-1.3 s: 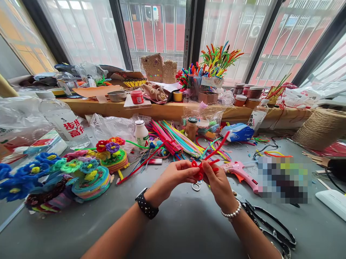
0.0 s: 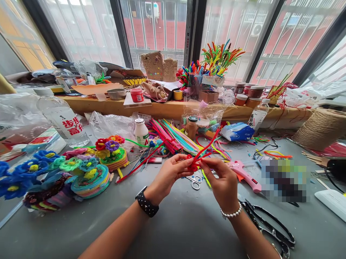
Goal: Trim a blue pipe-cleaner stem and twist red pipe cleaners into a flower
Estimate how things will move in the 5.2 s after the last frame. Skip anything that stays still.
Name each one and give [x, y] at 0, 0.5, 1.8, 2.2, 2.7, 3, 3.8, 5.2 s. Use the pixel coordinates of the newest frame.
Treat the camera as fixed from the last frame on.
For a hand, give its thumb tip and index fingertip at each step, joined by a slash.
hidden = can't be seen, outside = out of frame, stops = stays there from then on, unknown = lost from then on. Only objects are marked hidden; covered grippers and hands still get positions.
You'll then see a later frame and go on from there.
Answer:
right hand: [202, 167]/[201, 162] [202, 170]/[194, 164] [201, 165]/[199, 163] [199, 164]/[198, 167] [201, 164]/[199, 166] [202, 168]/[195, 164] [197, 167]/[197, 170] [198, 165]/[194, 169]

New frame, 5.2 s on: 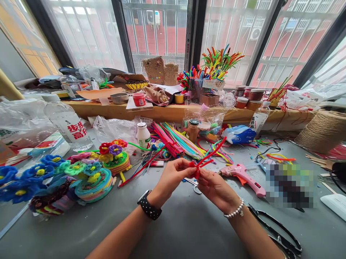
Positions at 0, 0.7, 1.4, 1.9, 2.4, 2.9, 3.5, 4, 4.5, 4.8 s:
red pipe-cleaner flower: [196, 170] [196, 170] [196, 168] [198, 172] [196, 173] [195, 177] [202, 184] [197, 169] stops
left hand: [198, 169]/[194, 169] [198, 168]/[196, 168] [197, 167]/[194, 166] [200, 172]/[194, 160] [201, 172]/[200, 179] [199, 177]/[198, 184] [206, 182]/[205, 189] [197, 169]/[200, 173] [198, 169]/[202, 173] [197, 165]/[200, 169]
right hand: [200, 169]/[196, 173] [199, 168]/[197, 174] [201, 167]/[199, 171] [203, 166]/[199, 168] [206, 164]/[202, 169] [208, 162]/[207, 166] [217, 161]/[216, 162] [209, 166]/[208, 161] [209, 165]/[211, 164] [206, 171]/[201, 166]

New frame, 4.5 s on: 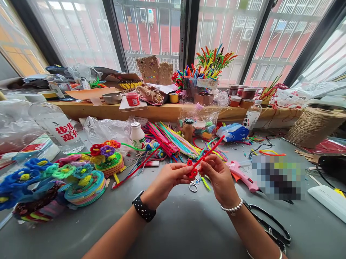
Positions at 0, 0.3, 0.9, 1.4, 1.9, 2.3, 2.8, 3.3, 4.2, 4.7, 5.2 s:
left hand: [192, 168]/[196, 172] [191, 164]/[194, 168] [188, 163]/[193, 168] [190, 164]/[193, 167] [192, 167]/[195, 170] [192, 167]/[195, 170] [190, 165]/[195, 170] [190, 165]/[194, 168] [192, 166]/[192, 166] [188, 169]/[194, 165] [190, 166]/[191, 170]
right hand: [202, 164]/[205, 163] [200, 169]/[195, 164] [199, 170]/[191, 164] [199, 168]/[194, 163] [196, 166]/[195, 169] [195, 167]/[194, 171] [196, 165]/[195, 170] [199, 166]/[195, 169] [197, 169]/[194, 169] [194, 168]/[193, 173] [195, 170]/[190, 166]

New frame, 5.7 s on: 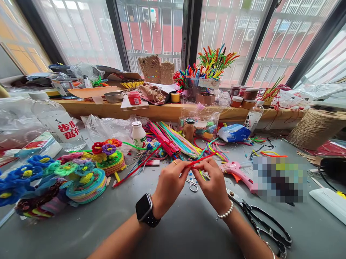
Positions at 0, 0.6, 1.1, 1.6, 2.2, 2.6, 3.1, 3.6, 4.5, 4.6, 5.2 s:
red pipe-cleaner flower: [190, 165] [193, 165] [193, 166] [191, 163] [186, 174] [188, 165] [191, 165] [191, 165] [188, 162] [188, 161] [191, 169]
left hand: [190, 168]/[192, 165] [194, 164]/[194, 163] [195, 166]/[194, 165] [195, 165]/[193, 162] [189, 178]/[184, 164] [190, 165]/[186, 157] [193, 165]/[193, 167] [192, 164]/[192, 170] [188, 161]/[188, 161] [189, 160]/[187, 161] [192, 163]/[193, 163]
right hand: [195, 169]/[195, 171] [199, 165]/[197, 167] [198, 165]/[197, 168] [197, 164]/[195, 166] [191, 176]/[192, 184] [193, 168]/[192, 177] [198, 165]/[198, 174] [196, 167]/[194, 170] [207, 161]/[205, 158] [207, 163]/[203, 161] [198, 166]/[196, 171]

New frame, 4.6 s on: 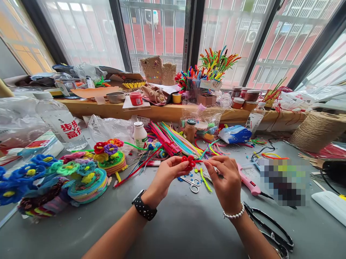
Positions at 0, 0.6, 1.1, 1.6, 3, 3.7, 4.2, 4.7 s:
red pipe-cleaner flower: [190, 163] [193, 170] [191, 174] [189, 172] [193, 170] [193, 171] [194, 172] [183, 164]
left hand: [190, 162]/[188, 162] [193, 165]/[194, 164] [195, 167]/[195, 170] [193, 165]/[194, 169] [196, 170]/[191, 163] [195, 171]/[183, 164] [198, 175]/[192, 168] [188, 164]/[188, 169]
right hand: [208, 164]/[205, 162] [199, 168]/[197, 172] [194, 172]/[193, 176] [192, 174]/[192, 178] [199, 166]/[197, 170] [199, 167]/[197, 171] [198, 167]/[198, 172] [201, 169]/[196, 165]

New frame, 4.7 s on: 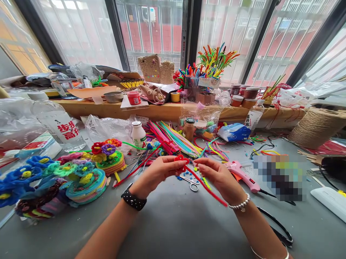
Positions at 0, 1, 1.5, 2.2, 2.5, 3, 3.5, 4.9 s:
red pipe-cleaner flower: [182, 163] [189, 170] [191, 170] [188, 164] [190, 166] [190, 167] [190, 167] [192, 169]
left hand: [187, 162]/[187, 167] [192, 170]/[191, 178] [193, 168]/[192, 175] [188, 163]/[186, 166] [191, 166]/[190, 165] [191, 168]/[192, 168] [193, 167]/[192, 165] [196, 169]/[196, 167]
right hand: [200, 167]/[195, 163] [194, 171]/[191, 176] [195, 166]/[188, 171] [195, 167]/[193, 169] [200, 164]/[197, 169] [201, 169]/[193, 166] [199, 170]/[194, 167] [199, 166]/[199, 171]

